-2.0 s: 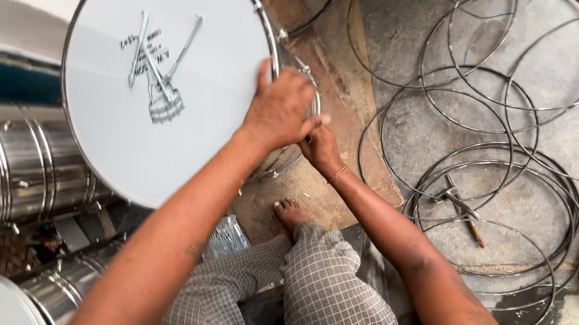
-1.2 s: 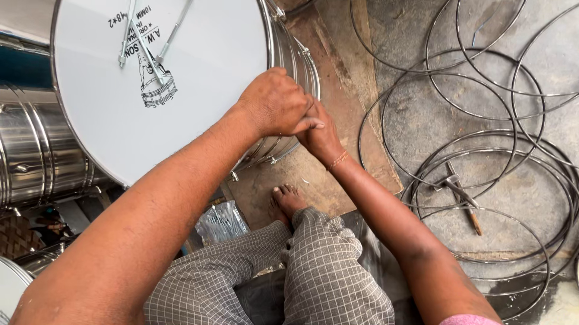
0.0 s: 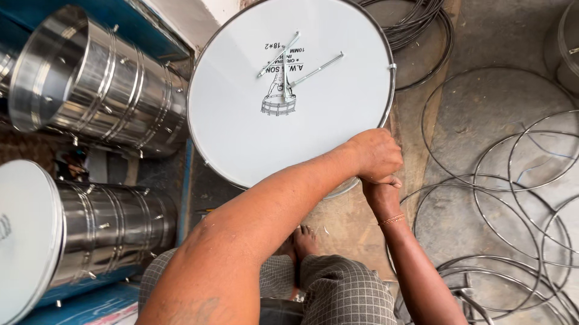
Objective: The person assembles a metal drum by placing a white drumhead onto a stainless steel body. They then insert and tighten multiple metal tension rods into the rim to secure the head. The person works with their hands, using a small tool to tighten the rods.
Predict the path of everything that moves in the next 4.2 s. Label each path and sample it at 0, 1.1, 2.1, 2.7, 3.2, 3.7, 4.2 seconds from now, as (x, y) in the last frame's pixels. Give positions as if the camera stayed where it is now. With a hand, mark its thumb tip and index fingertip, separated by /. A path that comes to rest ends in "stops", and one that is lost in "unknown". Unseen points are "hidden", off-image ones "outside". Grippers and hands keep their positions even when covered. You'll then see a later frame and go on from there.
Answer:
hooked metal tension rod: (317, 70) (321, 80) (245, 130) (249, 129) (228, 117) (251, 141) (257, 143)
left hand: (394, 186)/(376, 166) (276, 128)/(276, 133) (256, 129)/(254, 130) (257, 125)/(257, 128) (238, 113)/(236, 115) (261, 142)/(259, 142) (265, 149)/(261, 147)
right hand: (364, 174)/(368, 172) (325, 77)/(320, 72) (272, 161)/(266, 139) (264, 167)/(251, 152) (267, 237)/(259, 230) (267, 166)/(266, 151) (259, 177)/(271, 161)

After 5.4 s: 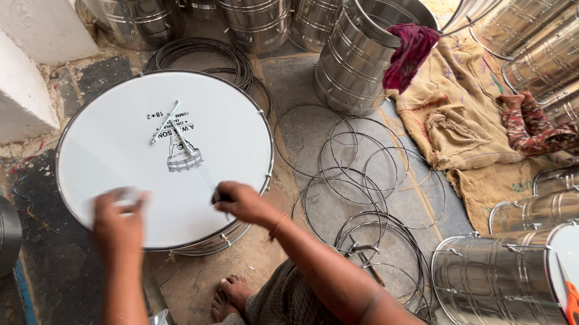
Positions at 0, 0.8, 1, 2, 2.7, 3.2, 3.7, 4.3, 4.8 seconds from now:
steel drum with white drumhead: (166, 162) (167, 158) (169, 165) (153, 172) (147, 167) stops
hooked metal tension rod: (212, 185) (280, 143) (287, 138) (246, 213) (246, 208) hidden hidden hidden hidden
left hand: (147, 200)/(126, 196) (153, 231)/(155, 239) (163, 237)/(151, 251) (240, 227)/(226, 216) (243, 209)/(230, 206) (284, 181)/(266, 148) (283, 188)/(268, 157) (281, 188)/(264, 159) (279, 189)/(263, 160)
right hand: (214, 208)/(215, 203) (270, 157)/(271, 155) (278, 144)/(284, 147) (255, 204)/(261, 199) (264, 215)/(266, 209) (260, 222)/(261, 219) (245, 222)/(251, 215) (247, 220)/(251, 211) (246, 220)/(253, 206)

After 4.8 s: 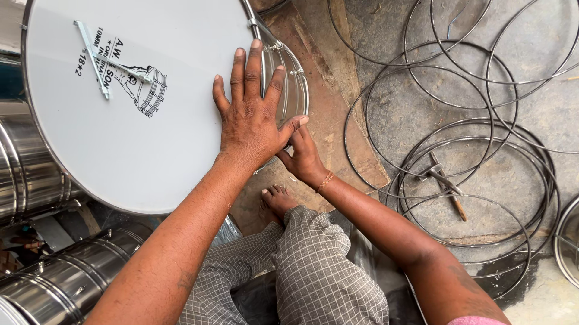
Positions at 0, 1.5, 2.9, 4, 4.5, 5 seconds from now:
hooked metal tension rod: (123, 69) (123, 69) (123, 69) (123, 69) (152, 93) (154, 90)
left hand: (305, 122)/(280, 71) (306, 121)/(281, 71) (303, 128)/(279, 75) (214, 144)/(194, 126) (142, 159)/(145, 153) (166, 153)/(166, 149)
right hand: (277, 149)/(284, 133) (284, 147)/(294, 130) (282, 146)/(286, 135) (285, 151)/(283, 131) (185, 87)/(182, 77) (198, 102)/(203, 94)

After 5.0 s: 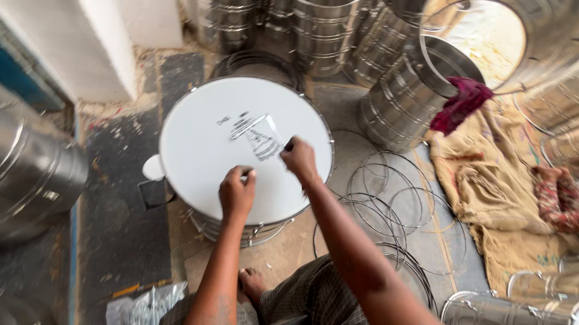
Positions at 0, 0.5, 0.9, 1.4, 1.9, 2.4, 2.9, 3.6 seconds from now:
steel drum with white drumhead: (246, 153) (246, 153) (246, 153) (246, 153) (246, 153) (246, 153) (246, 153) (240, 142)
hooked metal tension rod: (277, 132) (232, 172) (225, 174) (232, 169) (242, 172) (243, 170) (264, 184) (325, 186)
left hand: (254, 172)/(249, 170) (238, 182)/(234, 179) (210, 156)/(207, 158) (222, 170)/(217, 174) (248, 179)/(241, 182) (250, 175)/(242, 179) (259, 189)/(251, 188) (178, 170)/(163, 177)
right hand: (283, 153)/(287, 150) (251, 191)/(254, 177) (255, 196)/(248, 179) (258, 189)/(251, 174) (248, 204)/(254, 192) (253, 200)/(255, 190) (267, 183)/(268, 178) (321, 185)/(325, 191)

